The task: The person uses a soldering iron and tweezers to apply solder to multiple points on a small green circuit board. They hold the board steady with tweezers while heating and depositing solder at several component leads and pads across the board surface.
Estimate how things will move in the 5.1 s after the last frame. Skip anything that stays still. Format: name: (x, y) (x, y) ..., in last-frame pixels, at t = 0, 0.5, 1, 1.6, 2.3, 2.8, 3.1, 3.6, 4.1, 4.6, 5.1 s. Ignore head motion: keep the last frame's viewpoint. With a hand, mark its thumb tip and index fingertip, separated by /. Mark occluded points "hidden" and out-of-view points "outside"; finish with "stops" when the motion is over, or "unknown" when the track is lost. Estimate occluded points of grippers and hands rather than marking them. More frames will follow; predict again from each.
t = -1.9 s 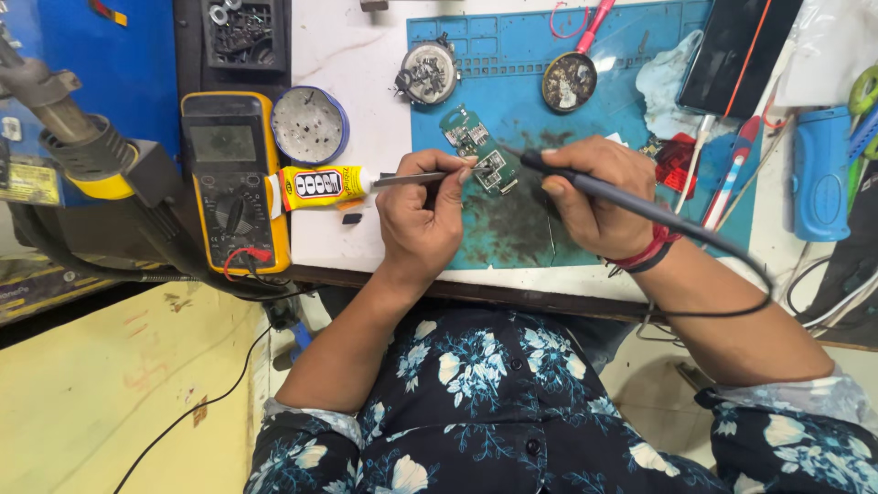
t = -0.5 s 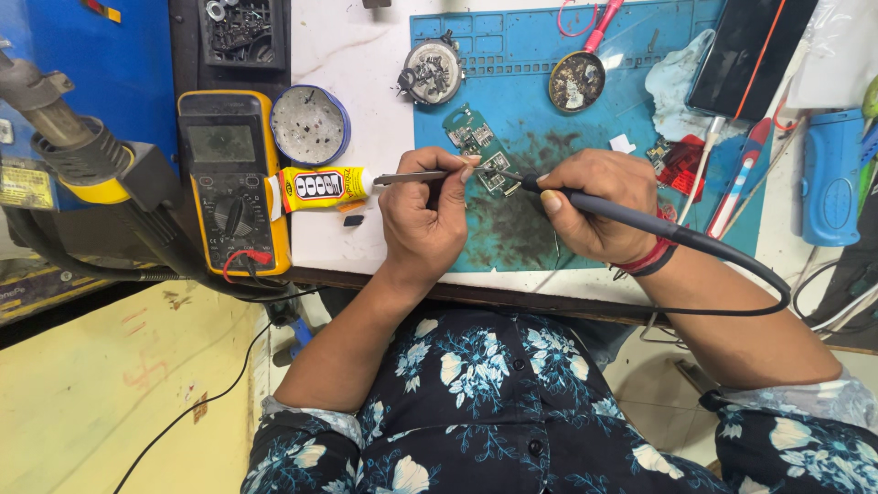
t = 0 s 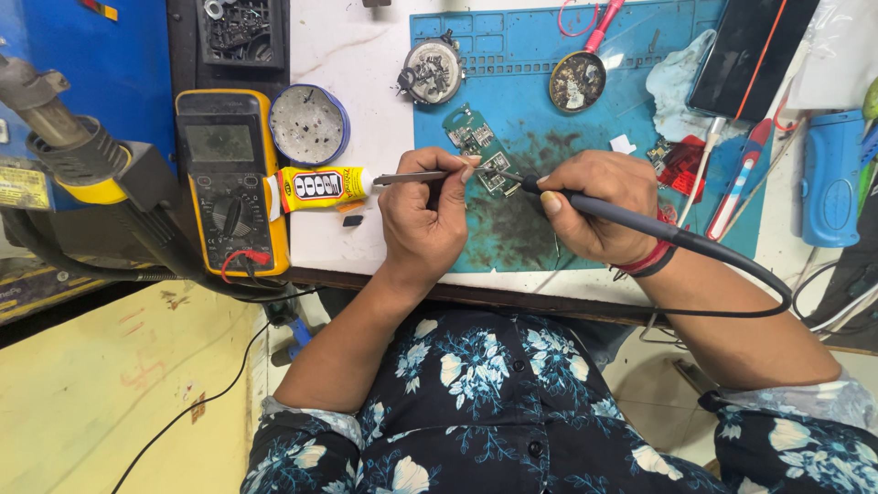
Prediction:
black soldering iron: (584, 203) (582, 202) (571, 210) (553, 229) (541, 239) (539, 246) (536, 250) (535, 249) (525, 260) stops
metal tweezers: (424, 176) (420, 172) (415, 182) (409, 199) (401, 210) (401, 216) (400, 221) (399, 221) (396, 231) stops
left hand: (464, 167)/(456, 162) (461, 164)/(453, 158) (454, 173)/(446, 168) (447, 191)/(436, 187) (438, 202)/(428, 197) (436, 208)/(427, 204) (434, 213)/(425, 209) (433, 212)/(424, 208) (428, 224)/(419, 220) stops
right hand: (543, 191)/(554, 184) (540, 187)/(550, 182) (530, 196)/(541, 192) (517, 213)/(524, 211) (504, 224)/(511, 222) (503, 230)/(510, 229) (500, 234)/(507, 233) (500, 235)/(507, 234) (490, 247)/(497, 243) stops

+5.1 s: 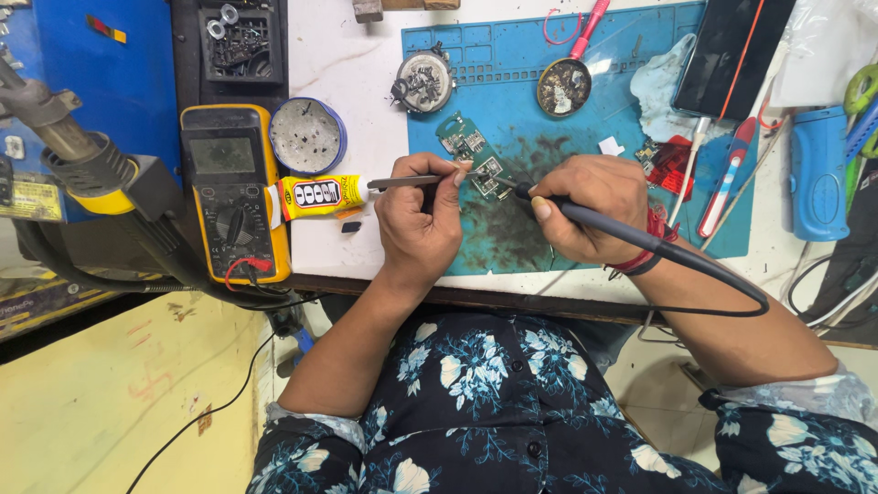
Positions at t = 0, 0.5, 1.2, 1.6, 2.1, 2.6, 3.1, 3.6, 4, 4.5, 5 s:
black soldering iron: (578, 214) (606, 200) (601, 222) (591, 210) (597, 199) (593, 199) (592, 199) (593, 199) (585, 203) (579, 210) (579, 213)
metal tweezers: (420, 180) (437, 165) (422, 183) (422, 174) (423, 164) (420, 163) (420, 162) (420, 161) (417, 166) stops
left hand: (460, 171)/(450, 169) (476, 157)/(464, 152) (462, 177)/(449, 170) (458, 168)/(447, 165) (465, 156)/(450, 153) (462, 156)/(446, 153) (464, 154)/(448, 151) (463, 153)/(449, 150) (458, 159)/(445, 157) (457, 165)/(441, 160) (454, 165)/(441, 163)
right hand: (535, 197)/(543, 192) (562, 186)/(568, 184) (563, 210)/(568, 205) (551, 197)/(554, 197) (556, 182)/(561, 182) (550, 183)/(557, 181) (549, 181)/(557, 178) (548, 181)/(555, 178) (543, 188)/(548, 183) (538, 191)/(543, 189) (537, 196)/(542, 191)

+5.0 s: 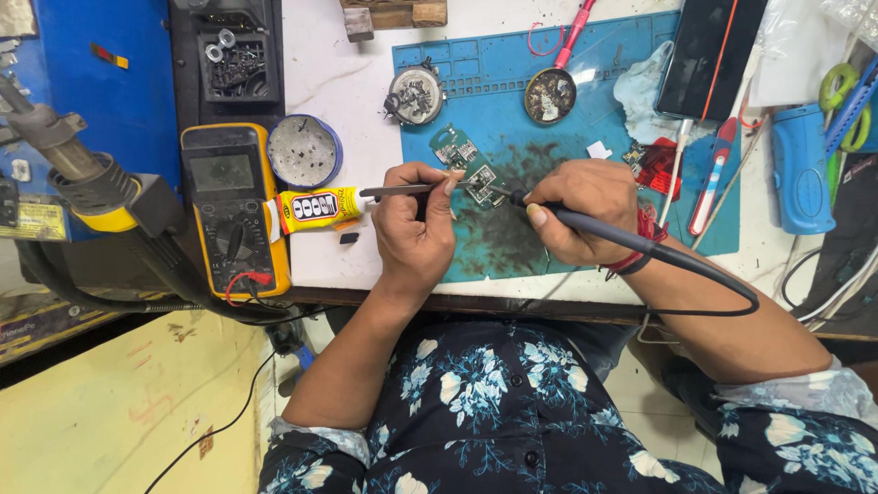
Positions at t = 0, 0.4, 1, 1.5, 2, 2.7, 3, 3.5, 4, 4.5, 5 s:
black soldering iron: (573, 220) (568, 218) (569, 218) (567, 219) (569, 220) (574, 220) (566, 212) (557, 218) (556, 224) (535, 210) (528, 202)
metal tweezers: (413, 188) (413, 190) (414, 190) (414, 191) (412, 192) (415, 192) (406, 194) (401, 191) (407, 182) (395, 184) (396, 184)
small green circuit board: (469, 166) (469, 166) (469, 166) (469, 166) (469, 166) (469, 166) (469, 166) (482, 167) (483, 167) (489, 175) (489, 176)
left hand: (451, 180)/(438, 178) (451, 181)/(436, 179) (452, 182)/(437, 178) (451, 183)/(436, 179) (451, 183)/(436, 179) (453, 182)/(438, 180) (439, 181)/(427, 179) (433, 177)/(420, 175) (443, 171)/(432, 167) (435, 176)/(418, 168) (433, 174)/(418, 168)
right hand: (532, 205)/(537, 201) (528, 204)/(534, 199) (529, 204)/(534, 199) (527, 204)/(534, 202) (529, 204)/(535, 202) (535, 203)/(538, 201) (525, 193)/(520, 172) (529, 195)/(522, 181) (527, 199)/(509, 183) (507, 194)/(508, 176) (508, 187)/(497, 163)

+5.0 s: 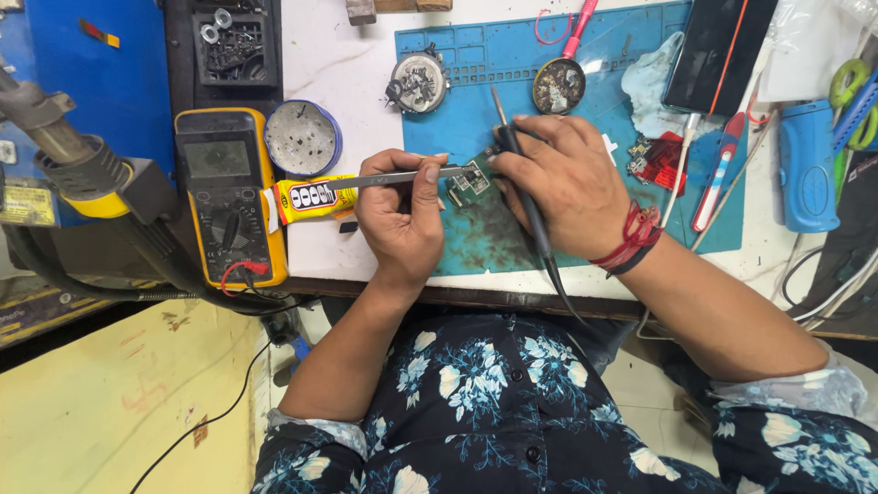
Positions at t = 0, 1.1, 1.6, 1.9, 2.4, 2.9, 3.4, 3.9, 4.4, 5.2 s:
black soldering iron: (527, 198) (567, 215) (563, 215) (563, 215) (563, 217) (561, 218) (561, 218) (567, 210) (564, 209) (572, 214)
left hand: (433, 168)/(417, 161) (451, 168)/(440, 166) stops
right hand: (507, 183)/(497, 158) (520, 204)/(528, 193) (516, 204)/(522, 193) (516, 204)/(523, 193) (516, 205)/(523, 194) (517, 208)/(523, 196) (517, 207)/(522, 196) (524, 198)/(529, 192) stops

